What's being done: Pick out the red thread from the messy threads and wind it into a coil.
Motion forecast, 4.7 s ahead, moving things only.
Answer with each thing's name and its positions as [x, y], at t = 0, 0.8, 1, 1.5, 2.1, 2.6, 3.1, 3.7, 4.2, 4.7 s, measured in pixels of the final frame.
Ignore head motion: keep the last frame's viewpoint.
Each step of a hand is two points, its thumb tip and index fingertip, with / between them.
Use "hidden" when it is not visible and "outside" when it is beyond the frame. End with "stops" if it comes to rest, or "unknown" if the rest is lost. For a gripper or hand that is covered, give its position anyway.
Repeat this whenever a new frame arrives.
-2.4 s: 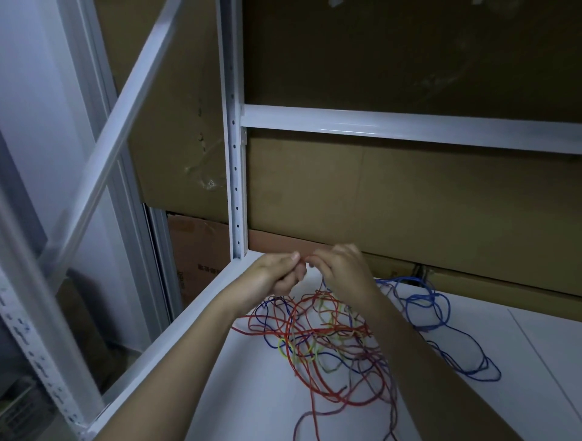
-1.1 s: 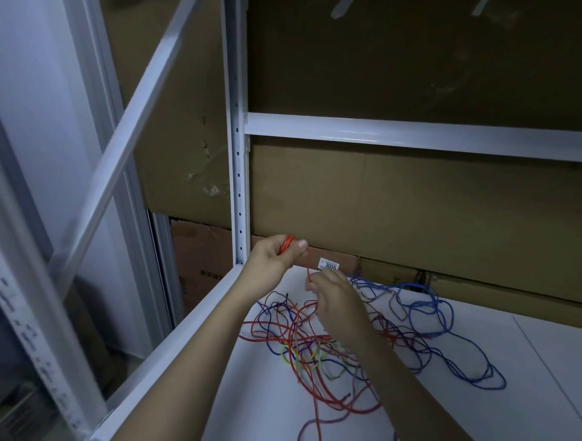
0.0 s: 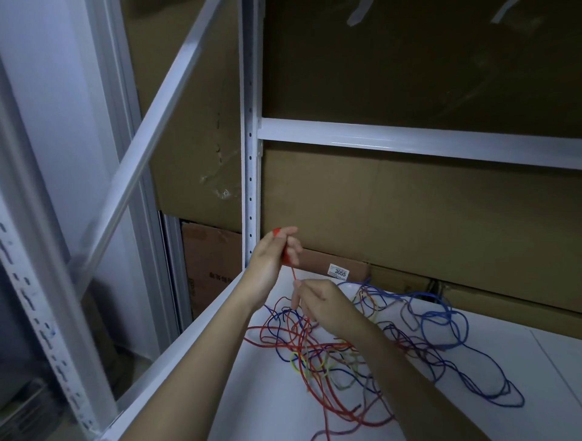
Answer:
red thread: [286, 255] [305, 251] [297, 247] [277, 264] [286, 277] [266, 243] [250, 224] [285, 266] [282, 261] [262, 251]
left hand: [283, 233]/[300, 232] [308, 236]/[327, 248] [294, 229]/[313, 228] [301, 267]/[289, 287] [292, 278]/[284, 303] [252, 220]/[261, 242] [257, 221]/[263, 214] [297, 267]/[290, 281] [289, 259]/[281, 271] [271, 248]/[271, 261]
right hand: [295, 280]/[294, 310] [317, 250]/[306, 259] [297, 277]/[288, 288] [299, 284]/[294, 290] [324, 262]/[313, 256] [313, 271]/[301, 259] [315, 300]/[299, 301] [335, 259]/[323, 259] [296, 258]/[296, 254] [294, 279]/[285, 281]

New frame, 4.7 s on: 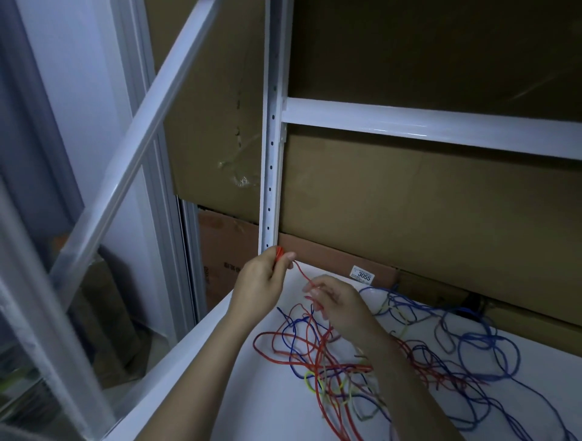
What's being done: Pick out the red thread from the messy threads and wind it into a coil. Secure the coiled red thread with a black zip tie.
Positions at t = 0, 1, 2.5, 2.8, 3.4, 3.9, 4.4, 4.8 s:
red thread: [280, 254] [295, 276] [370, 311] [368, 298] [454, 358] outside outside hidden
left hand: [290, 253]/[289, 267] [293, 261]/[276, 294] [375, 301]/[369, 347] [369, 275]/[393, 290] [450, 323]/[455, 377] outside unknown
right hand: [314, 288]/[304, 291] [330, 265]/[323, 264] [389, 285]/[377, 287] [371, 336]/[361, 337] [479, 353]/[471, 353] outside outside unknown

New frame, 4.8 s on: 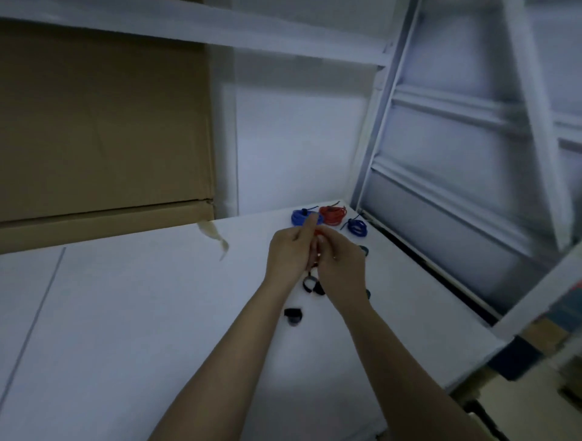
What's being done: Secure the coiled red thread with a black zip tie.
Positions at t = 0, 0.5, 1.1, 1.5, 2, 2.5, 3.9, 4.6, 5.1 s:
red thread: [316, 241] [342, 215] [376, 236] [380, 236] [387, 237] [373, 243] stops
black tie strap: [364, 250] [364, 250] [364, 250] [364, 250] [364, 249] [365, 238] [378, 223] stops
left hand: [314, 212]/[316, 254] [334, 192]/[338, 220] [371, 218]/[368, 231] [373, 222]/[372, 231] [360, 245]/[353, 243] [360, 239]/[361, 240] [367, 226]/[368, 224] stops
right hand: [324, 239]/[306, 235] [346, 211]/[334, 204] [377, 218]/[365, 218] [377, 221]/[367, 223] [384, 227]/[383, 226] [371, 233]/[366, 230] [378, 225]/[375, 218] [379, 228]/[373, 227] [381, 228]/[374, 227]

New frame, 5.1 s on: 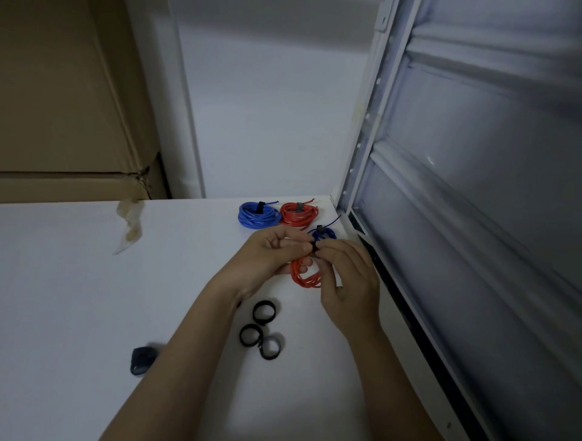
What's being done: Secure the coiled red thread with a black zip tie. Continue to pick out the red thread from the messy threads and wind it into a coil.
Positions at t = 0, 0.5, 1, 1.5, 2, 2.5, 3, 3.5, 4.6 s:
red thread: [306, 272] [310, 281] [300, 271] [286, 252] [283, 251] [283, 253] [283, 253] hidden hidden
black tie strap: [314, 247] [321, 257] [311, 252] [288, 235] [283, 241] [279, 245] [275, 250] hidden hidden
left hand: [309, 248]/[312, 243] [314, 260]/[320, 259] [304, 248]/[301, 234] [277, 239]/[272, 237] [255, 232]/[254, 230] [253, 231]/[251, 227] [67, 236]/[59, 221] outside outside
right hand: [326, 254]/[319, 249] [324, 255]/[326, 249] [316, 258]/[309, 243] [297, 233]/[291, 230] [270, 245]/[285, 242] [284, 243]/[291, 228] [170, 234]/[165, 214] outside unknown

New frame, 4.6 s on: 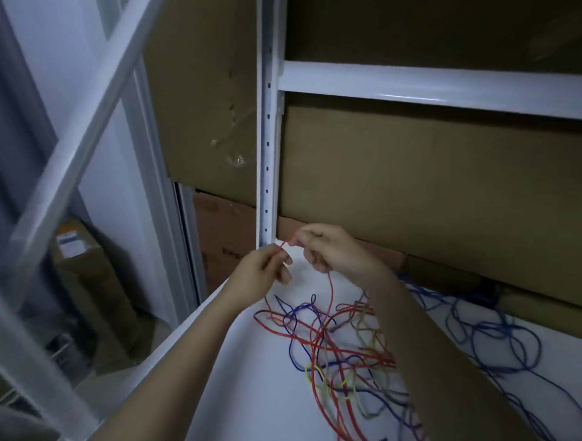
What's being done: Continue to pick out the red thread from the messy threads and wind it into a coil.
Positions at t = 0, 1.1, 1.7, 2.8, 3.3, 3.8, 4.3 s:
red thread: [314, 255] [366, 244] [410, 193] [296, 261] [352, 217] [307, 241] [342, 218]
left hand: [282, 252]/[290, 264] [332, 225]/[331, 269] [388, 195]/[384, 215] [295, 208]/[309, 194] [331, 242]/[344, 275] [309, 213]/[324, 209] [342, 219]/[348, 245]
right hand: [297, 231]/[289, 244] [420, 267]/[414, 281] [436, 209]/[433, 195] [313, 280]/[305, 285] [388, 190]/[372, 192] [308, 275]/[297, 284] [367, 175]/[358, 178]

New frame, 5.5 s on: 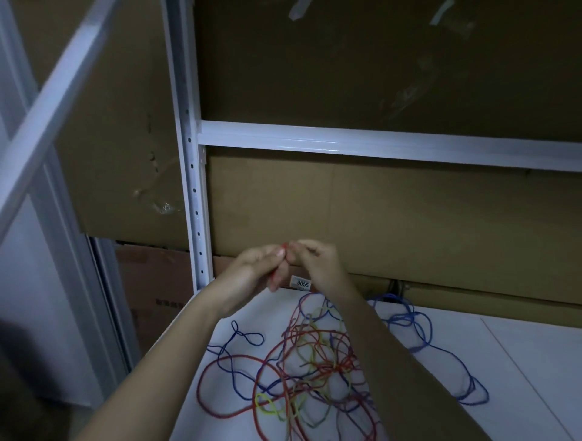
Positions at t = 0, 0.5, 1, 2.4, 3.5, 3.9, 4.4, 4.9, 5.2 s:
red thread: [283, 255] [281, 235] [302, 256] [278, 288] [264, 267] [266, 272] [291, 308] [298, 313] [329, 303]
left hand: [286, 249]/[293, 266] [282, 244]/[286, 242] [303, 261]/[308, 278] [285, 278]/[300, 285] [264, 247]/[283, 250] [268, 285]/[268, 290] [285, 292]/[282, 320] [219, 260]/[236, 277] [197, 258]/[218, 269]
right hand: [288, 244]/[282, 249] [277, 286]/[272, 297] [309, 235]/[312, 237] [281, 289]/[275, 308] [275, 295]/[270, 308] [272, 332]/[271, 335] [300, 311]/[309, 318] [335, 316]/[328, 324] [357, 306]/[354, 313]

